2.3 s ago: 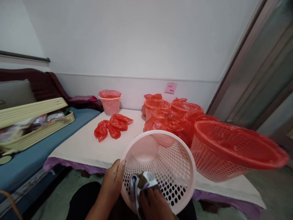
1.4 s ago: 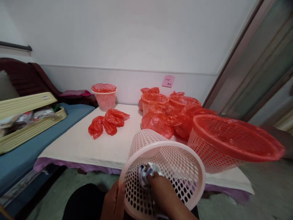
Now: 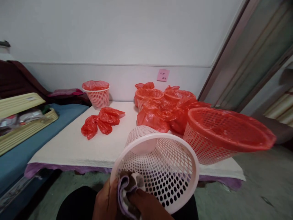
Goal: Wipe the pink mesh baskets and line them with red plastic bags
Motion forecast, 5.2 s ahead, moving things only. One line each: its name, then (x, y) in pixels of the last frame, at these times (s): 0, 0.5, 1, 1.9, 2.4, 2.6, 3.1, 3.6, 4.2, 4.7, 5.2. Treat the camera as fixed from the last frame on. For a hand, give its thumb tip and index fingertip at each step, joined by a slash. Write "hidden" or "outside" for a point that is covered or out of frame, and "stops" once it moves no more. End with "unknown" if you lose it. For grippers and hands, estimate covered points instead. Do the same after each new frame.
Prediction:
pink mesh basket: (155, 170) (157, 173) (156, 169) (158, 172) (156, 172) (157, 172) (157, 175) (156, 173) (156, 170) (157, 176) (157, 174)
patterned cleaning cloth: (129, 191) (135, 190) (131, 181) (132, 183) (142, 174) (137, 182) (131, 188) (136, 190) (126, 176) (141, 167) (145, 166)
left hand: (117, 182)/(122, 180) (116, 173)/(120, 170) (119, 171)/(119, 180) (120, 183)/(123, 190) (120, 186)/(124, 194) (119, 182)/(122, 187) (116, 175)/(119, 177) (116, 163)/(115, 173) (116, 178)/(117, 187) (117, 179)/(118, 194) (125, 180)/(123, 197)
right hand: (132, 214)/(124, 198) (140, 204)/(137, 198) (131, 206)/(127, 183) (132, 172)/(128, 161) (136, 157)/(137, 153) (135, 171)/(131, 165) (138, 216)/(129, 196) (142, 207)/(137, 198) (120, 204)/(119, 177) (144, 159)/(139, 152) (143, 154)/(141, 149)

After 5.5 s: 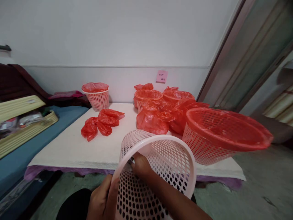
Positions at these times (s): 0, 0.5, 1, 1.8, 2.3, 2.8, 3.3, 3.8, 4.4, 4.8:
pink mesh basket: (155, 175) (153, 176) (151, 175) (151, 177) (150, 175) (151, 177) (151, 177) (150, 178) (146, 173) (148, 173)
patterned cleaning cloth: (132, 162) (135, 155) (138, 148) (137, 150) (137, 151) (129, 163) (128, 167) (135, 172) (129, 200) (135, 195)
left hand: (118, 178)/(119, 193) (115, 179)/(118, 190) (113, 178)/(116, 188) (113, 181)/(117, 187) (111, 177)/(115, 177) (112, 181)/(117, 181) (111, 181)/(114, 194) (110, 182)/(114, 190) (106, 170)/(109, 176) (112, 163)/(110, 176)
right hand: (134, 164)/(131, 155) (128, 159)/(124, 156) (138, 143)/(136, 140) (131, 146)/(129, 142) (136, 150)/(138, 147) (127, 152)/(126, 147) (129, 170)/(128, 164) (140, 181)/(135, 172) (136, 217)/(138, 208) (146, 199)/(145, 199)

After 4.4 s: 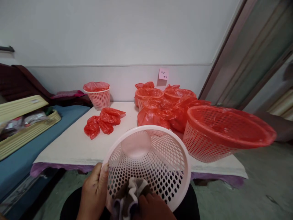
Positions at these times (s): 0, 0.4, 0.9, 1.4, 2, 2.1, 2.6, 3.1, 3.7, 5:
pink mesh basket: (146, 169) (149, 169) (153, 161) (152, 172) (156, 172) (159, 173) (157, 174) (153, 172) (151, 168) (144, 170)
patterned cleaning cloth: (130, 196) (136, 190) (129, 181) (134, 179) (137, 161) (142, 165) (140, 169) (140, 192) (133, 188) (142, 148)
left hand: (108, 166)/(111, 172) (113, 160)/(112, 172) (118, 160)/(115, 173) (114, 169)/(114, 179) (119, 174)/(119, 183) (121, 175)/(121, 185) (119, 172)/(119, 183) (116, 166)/(114, 176) (118, 153)/(112, 164) (113, 167)/(112, 177)
right hand: (138, 211)/(139, 203) (147, 195)/(146, 194) (130, 200)/(129, 186) (140, 183)/(135, 180) (139, 161)/(138, 160) (143, 156)/(143, 155) (147, 171)/(145, 167) (148, 201)/(145, 199) (134, 200)/(133, 197) (150, 153)/(147, 147)

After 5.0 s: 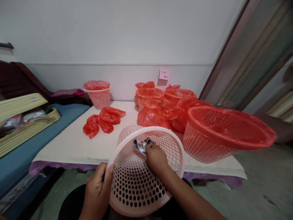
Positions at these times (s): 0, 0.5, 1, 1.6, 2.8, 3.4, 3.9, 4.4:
pink mesh basket: (145, 170) (149, 168) (147, 169) (146, 166) (134, 165) (137, 169) (141, 172) (139, 173)
patterned cleaning cloth: (142, 148) (136, 160) (129, 175) (129, 185) (113, 181) (139, 149) (123, 166) (139, 166)
left hand: (113, 167)/(112, 177) (117, 172)/(115, 183) (115, 172)/(114, 182) (113, 162)/(111, 173) (98, 180)/(99, 194) (94, 168)/(94, 183) (105, 170)/(101, 186) (106, 167)/(100, 183)

